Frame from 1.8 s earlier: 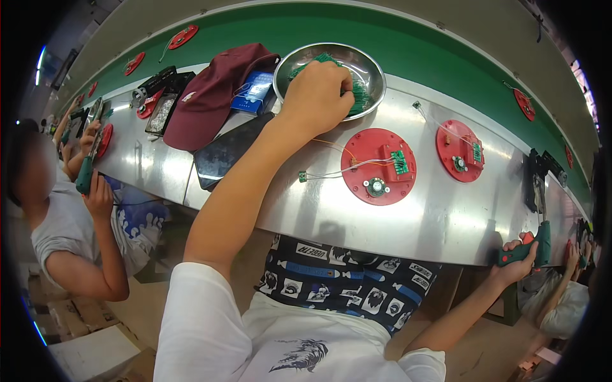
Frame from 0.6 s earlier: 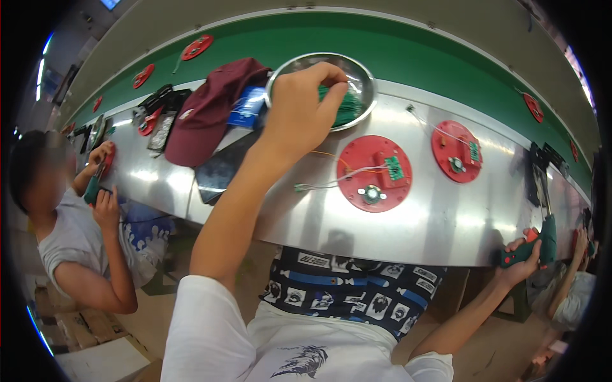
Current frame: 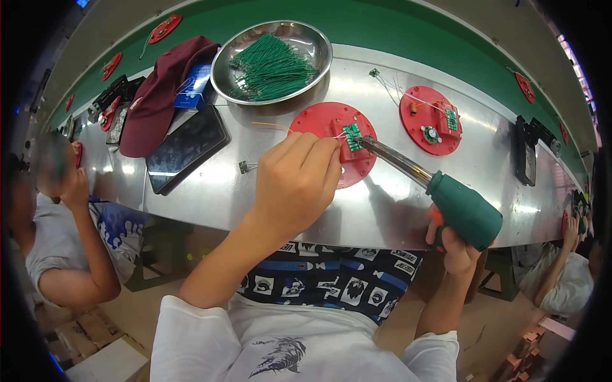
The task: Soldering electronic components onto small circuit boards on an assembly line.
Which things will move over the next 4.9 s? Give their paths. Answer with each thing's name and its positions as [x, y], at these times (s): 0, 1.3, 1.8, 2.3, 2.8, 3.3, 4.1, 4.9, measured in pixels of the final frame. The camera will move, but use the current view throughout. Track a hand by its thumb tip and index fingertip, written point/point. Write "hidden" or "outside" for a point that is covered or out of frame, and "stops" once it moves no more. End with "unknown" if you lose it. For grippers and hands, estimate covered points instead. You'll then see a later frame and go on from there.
green soldering gun: [457, 205] [478, 189] [477, 190] [456, 206] [456, 200] [478, 191] [480, 190] [498, 188]
thin green wire: [342, 142] [344, 140] [325, 134] hidden hidden hidden hidden hidden
left hand: [333, 154]/[332, 149] [333, 156]/[335, 148] [307, 135]/[313, 122] [324, 156]/[327, 148] [323, 156]/[328, 148] [324, 156]/[329, 148] [324, 156]/[328, 148] [335, 163]/[344, 105]
right hand: [438, 229]/[440, 198] [471, 211]/[462, 174] [470, 215]/[461, 178] [440, 237]/[437, 197] [446, 228]/[437, 195] [468, 216]/[456, 184] [472, 211]/[462, 177] [492, 205]/[471, 186]

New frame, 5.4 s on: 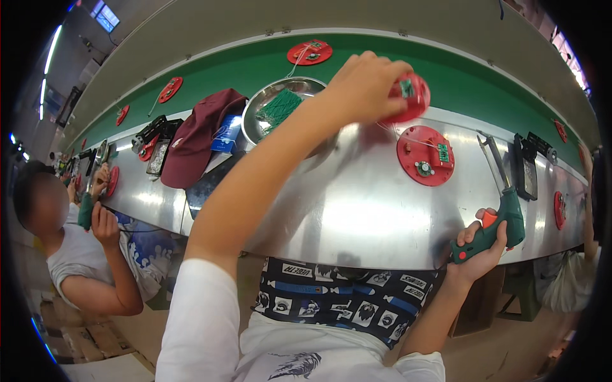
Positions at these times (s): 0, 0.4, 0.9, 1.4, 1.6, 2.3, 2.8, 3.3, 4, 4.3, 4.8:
green soldering gun: [507, 218] [499, 214] [499, 212] [502, 215] [500, 212] [500, 212] [497, 208] [491, 204] [465, 242] [449, 245] [451, 241]
red disc with circuit board: [402, 97] [444, 78] stops
red disc with circuit board: [310, 53] [321, 53] [354, 73] [363, 178] [351, 188] stops
thin green wire: hidden hidden hidden hidden hidden hidden hidden [299, 99] [360, 183] stops
left hand: [402, 103]/[403, 72] [320, 55]/[310, 49] [346, 60]/[341, 65] [363, 155]/[356, 148] [338, 166]/[331, 156] [301, 116]/[299, 112] [299, 110]/[299, 105] [293, 101]/[296, 100] [352, 193]/[354, 188] [352, 192]/[352, 188] unknown
right hand: [505, 222]/[487, 212] [496, 220]/[479, 210] [496, 216]/[479, 207] [499, 219]/[483, 209] [499, 217]/[483, 207] [501, 219]/[484, 207] [496, 215]/[477, 205] [490, 211]/[469, 204] [449, 261]/[456, 222] [429, 267]/[438, 234] [436, 262]/[438, 233]

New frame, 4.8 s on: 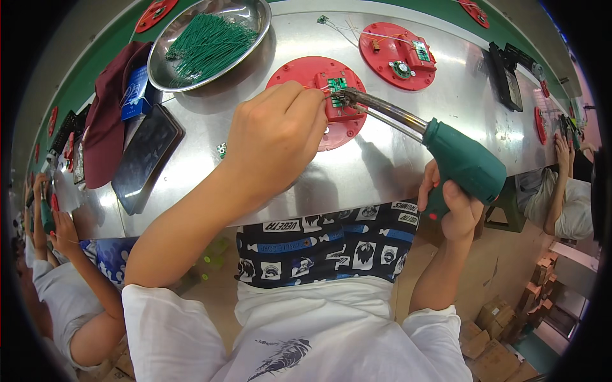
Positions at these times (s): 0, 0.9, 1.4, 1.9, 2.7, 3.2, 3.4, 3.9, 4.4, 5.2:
green soldering gun: [459, 159] [459, 164] [468, 160] [475, 159] [460, 171] [454, 167] [458, 162] [495, 150] [496, 147] [511, 167]
red disc with circuit board: [318, 103] [318, 103] [318, 103] [318, 103] [318, 103] [318, 103] [318, 103] [318, 103] [318, 103] [337, 83]
right hand: [446, 187]/[438, 149] [438, 190]/[441, 148] [453, 183]/[446, 147] [467, 181]/[452, 145] [441, 195]/[439, 158] [435, 193]/[437, 159] [440, 188]/[440, 156] [490, 169]/[471, 133] [489, 162]/[464, 141] [501, 159]/[490, 141]

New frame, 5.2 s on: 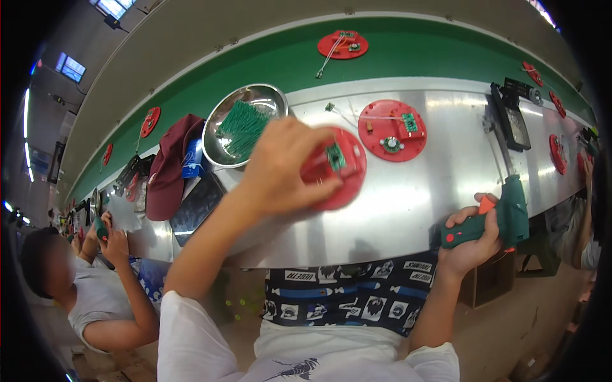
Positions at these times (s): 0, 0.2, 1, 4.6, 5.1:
red disc with circuit board: [327, 168] [304, 58] [439, 33] stops
red disc with circuit board: [342, 45] [342, 45] [364, 60] [309, 195] [309, 195]
left hand: [331, 170]/[332, 124] [307, 57]/[294, 38] [354, 44]/[350, 47] [260, 102]/[255, 100] [261, 107]/[264, 106]

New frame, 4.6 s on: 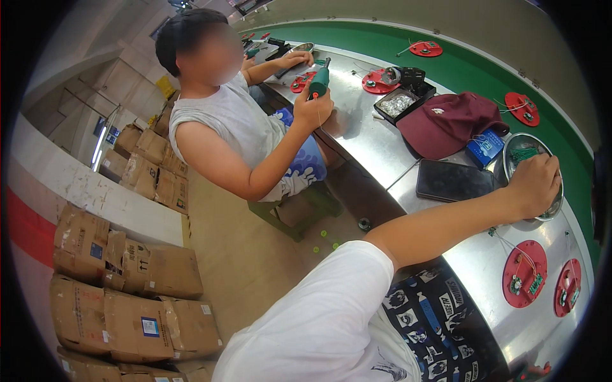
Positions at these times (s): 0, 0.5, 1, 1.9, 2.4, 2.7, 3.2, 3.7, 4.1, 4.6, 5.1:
left hand: [555, 182]/[552, 175] [547, 180]/[547, 180] [549, 183]/[553, 179] [565, 128]/[561, 128] [595, 195]/[592, 194] unknown

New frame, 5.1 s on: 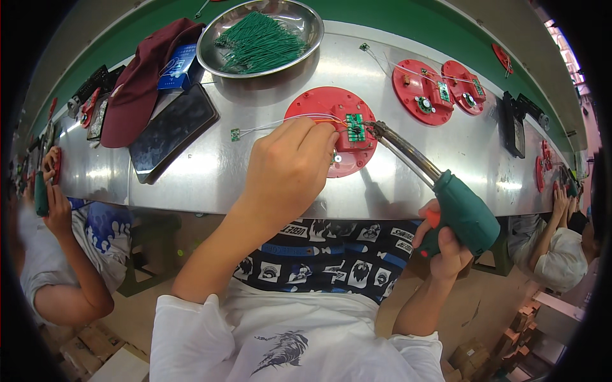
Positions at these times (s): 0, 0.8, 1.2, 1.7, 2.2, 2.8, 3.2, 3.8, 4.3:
green soldering gun: [462, 209] [477, 207] [457, 218] [449, 211] [457, 203] [503, 166] [501, 163] [506, 176] [508, 183]
red disc with circuit board: [331, 132] [331, 132] [331, 132] [331, 132] [331, 132] [331, 132] [331, 132] [369, 138] outside
left hand: [328, 140]/[329, 132] [313, 130]/[322, 117] [325, 137]/[334, 127] [329, 144]/[336, 133] [329, 144]/[336, 132] [330, 146]/[337, 134] [329, 142]/[335, 133] [374, 140]/[392, 85] outside
right hand: [442, 229]/[443, 193] [462, 224]/[462, 186] [437, 239]/[439, 197] [428, 235]/[431, 199] [441, 228]/[437, 192] [496, 173]/[477, 157] [500, 169]/[479, 155] [506, 176]/[488, 164] [508, 183]/[494, 168]

